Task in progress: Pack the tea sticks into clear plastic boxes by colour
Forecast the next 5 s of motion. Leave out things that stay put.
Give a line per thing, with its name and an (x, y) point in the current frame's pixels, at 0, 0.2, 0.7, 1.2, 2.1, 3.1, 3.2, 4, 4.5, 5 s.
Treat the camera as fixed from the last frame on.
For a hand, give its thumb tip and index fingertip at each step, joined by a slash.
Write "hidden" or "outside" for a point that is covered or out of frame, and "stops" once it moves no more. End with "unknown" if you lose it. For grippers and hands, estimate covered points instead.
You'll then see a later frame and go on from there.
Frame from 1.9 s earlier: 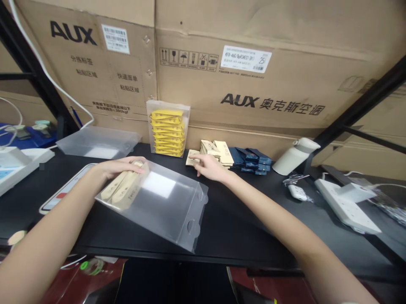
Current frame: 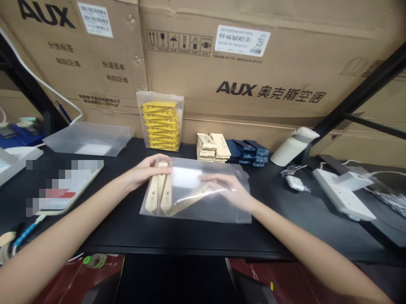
clear plastic box: (193, 189) (208, 209) (205, 211) (175, 185) (181, 187) (184, 191) stops
beige tea stick: (193, 198) (187, 203) (177, 197) (155, 177) (161, 179) (165, 183) stops
beige tea stick: hidden hidden hidden hidden (253, 159) (186, 187) (182, 189) (170, 193) stops
left hand: (173, 171)/(171, 162) (185, 181)/(183, 171) (185, 182)/(181, 174) (160, 165)/(159, 159) (164, 166)/(162, 163) (169, 169)/(166, 166) (169, 169)/(166, 166) (172, 176)/(168, 164) stops
right hand: (207, 185)/(201, 181) (199, 187)/(197, 180) (192, 235)/(176, 209) (232, 154)/(228, 159) (255, 161)/(275, 143) (195, 211)/(182, 187) (198, 215)/(178, 187) (197, 202)/(181, 192) (225, 151)/(222, 151) (208, 143)/(203, 144)

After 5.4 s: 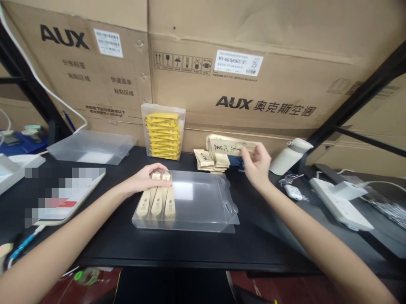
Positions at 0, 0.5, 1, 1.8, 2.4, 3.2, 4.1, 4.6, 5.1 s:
clear plastic box: (184, 200) (183, 199) (184, 200) (196, 207) (183, 199) (180, 200) (178, 200) (180, 200) (181, 203)
beige tea stick: (164, 193) (164, 193) (165, 193) (174, 200) (163, 194) stops
beige tea stick: (170, 201) (170, 200) (170, 200) (180, 209) (168, 201) (165, 200) (165, 200) stops
beige tea stick: (230, 146) (238, 200) (208, 202) (186, 201) (174, 193) stops
beige tea stick: hidden hidden hidden hidden hidden (203, 158) (225, 195) (192, 188) (178, 204)
left hand: (173, 184)/(168, 174) (173, 182)/(168, 174) (173, 183)/(168, 174) (182, 190)/(177, 179) (174, 185)/(171, 175) stops
right hand: (240, 149)/(239, 146) (240, 188)/(239, 188) (225, 198)/(218, 195) (205, 229)/(193, 216) (220, 197)/(221, 200) (206, 166)/(198, 159) (236, 196)/(232, 189) (197, 204)/(191, 190) (194, 221)/(180, 197)

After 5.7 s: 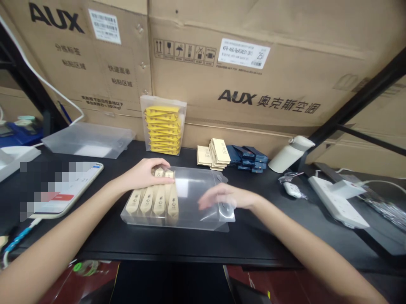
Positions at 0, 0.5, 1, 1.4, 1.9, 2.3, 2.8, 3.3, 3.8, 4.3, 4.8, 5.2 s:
clear plastic box: (176, 198) (172, 197) (172, 198) (173, 194) (175, 193) (175, 193) (177, 198) (176, 198) (165, 201) (161, 202) (161, 202) (165, 188)
beige tea stick: (155, 190) (151, 186) (151, 188) (153, 187) (155, 186) (154, 186) (156, 191) (154, 192) (142, 191) (136, 192) (137, 192) (145, 185)
beige tea stick: (160, 198) (156, 194) (155, 196) (159, 195) (160, 194) (159, 194) (161, 198) (158, 199) (147, 198) (141, 199) (141, 199) (151, 189)
beige tea stick: (168, 190) (165, 187) (164, 189) (166, 188) (167, 187) (167, 187) (169, 191) (166, 192) (156, 193) (151, 194) (151, 194) (157, 183)
beige tea stick: (173, 199) (168, 196) (168, 198) (172, 196) (174, 194) (173, 194) (176, 198) (171, 201) (159, 201) (154, 202) (154, 202) (165, 187)
beige tea stick: hidden (205, 153) (204, 148) (242, 166) (212, 198) (200, 194) (193, 187) (177, 191) (169, 193) (164, 194) (165, 194) (168, 179)
beige tea stick: hidden hidden hidden (203, 157) (203, 157) (203, 157) (203, 157) (203, 157) (203, 157) (196, 158) (195, 159) (234, 160)
left hand: (174, 179)/(171, 169) (170, 178)/(168, 168) (170, 178)/(168, 167) (170, 176)/(167, 167) (171, 177)/(167, 168) (171, 177)/(167, 167) (174, 179)/(170, 170) (177, 179)/(168, 173) (169, 179)/(161, 172) (167, 180)/(160, 173) (166, 179)/(160, 172) (164, 169)/(155, 166)
right hand: (212, 197)/(202, 201) (208, 160)/(206, 157) (203, 149)/(201, 150) (255, 162)/(254, 160) (222, 190)/(218, 186) (210, 185)/(209, 179) (208, 201)/(201, 187) (196, 210)/(186, 206) (224, 163)/(217, 162) (202, 167)/(191, 163) (197, 168)/(189, 163) (239, 163)/(241, 154)

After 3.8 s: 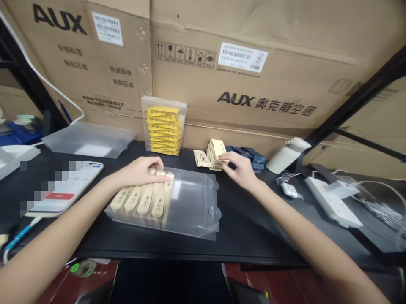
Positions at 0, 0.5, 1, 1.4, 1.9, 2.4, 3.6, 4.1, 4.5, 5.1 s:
clear plastic box: (165, 201) (161, 202) (161, 202) (164, 188) (172, 193) (181, 200) stops
beige tea stick: (142, 191) (136, 192) (137, 192) (144, 186) (153, 185) (160, 193) (160, 188) stops
beige tea stick: (147, 198) (141, 199) (141, 198) (150, 189) (158, 192) (165, 201) (165, 196) stops
beige tea stick: (155, 193) (151, 194) (151, 194) (157, 183) (165, 184) (172, 193) (172, 188) stops
beige tea stick: (159, 201) (154, 202) (154, 202) (164, 187) (172, 192) (179, 201) (178, 196) stops
beige tea stick: (168, 193) (164, 194) (164, 194) (168, 179) (176, 184) (183, 193) stops
beige tea stick: (201, 159) (195, 158) (194, 159) (233, 161) (204, 181) (195, 199) (192, 196) (191, 197) (192, 197) (195, 196)
beige tea stick: (219, 149) (219, 149) (219, 149) (219, 149) (219, 149) (219, 149) (224, 137) (253, 199) (222, 191) (206, 189)
left hand: (168, 179)/(161, 172) (166, 180)/(159, 173) (166, 179)/(159, 173) (164, 170)/(155, 167) (164, 169)/(163, 159) (177, 178)/(173, 171) (173, 176)/(172, 168) stops
right hand: (222, 163)/(216, 162) (201, 167)/(190, 163) (196, 168)/(188, 164) (237, 163)/(239, 155) (218, 182)/(209, 175) (209, 217)/(197, 204) (222, 140)/(223, 133) (247, 197)/(237, 189) (225, 204)/(218, 193) (211, 216)/(198, 193)

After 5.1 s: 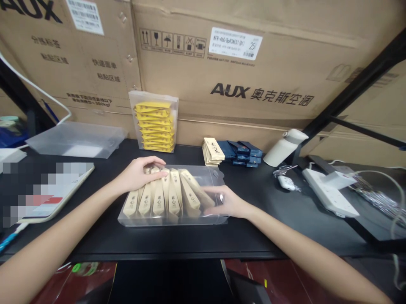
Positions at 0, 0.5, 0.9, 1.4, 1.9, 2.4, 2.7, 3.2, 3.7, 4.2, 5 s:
beige tea stick: (190, 193) (184, 189) stops
beige tea stick: (197, 187) (187, 181) (187, 182) (186, 182) (187, 182) (188, 183) (188, 183) (185, 180) (188, 181) (185, 180) (185, 180)
beige tea stick: (214, 149) (214, 149) (210, 145) (235, 158) (228, 187) (207, 179) (218, 189) (203, 191) (217, 174) (193, 188) (195, 190)
right hand: (206, 213)/(193, 191) (229, 165)/(228, 171) (206, 149)/(212, 141) (244, 151)/(228, 154) (240, 194)/(232, 188) (216, 193)/(214, 182) (229, 191)/(228, 182) (210, 191)/(206, 181) (228, 176)/(225, 168) (207, 212)/(198, 201) (205, 148)/(214, 141)

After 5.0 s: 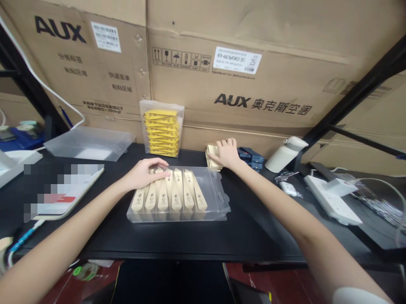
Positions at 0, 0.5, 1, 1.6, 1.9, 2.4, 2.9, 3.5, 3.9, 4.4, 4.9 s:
beige tea stick: (214, 152) (213, 148) (245, 167) (225, 189) (218, 188) (217, 191) (224, 201) (232, 198) (228, 208) (215, 198) (208, 192)
right hand: (208, 154)/(217, 147) (205, 143)/(214, 140) (254, 171)/(255, 157) (233, 198)/(241, 187) (225, 198)/(229, 190) (220, 202)/(224, 185) (227, 189)/(225, 189) (223, 188)/(219, 180) (221, 199)/(208, 186) (213, 189)/(206, 180) (212, 189)/(204, 184)

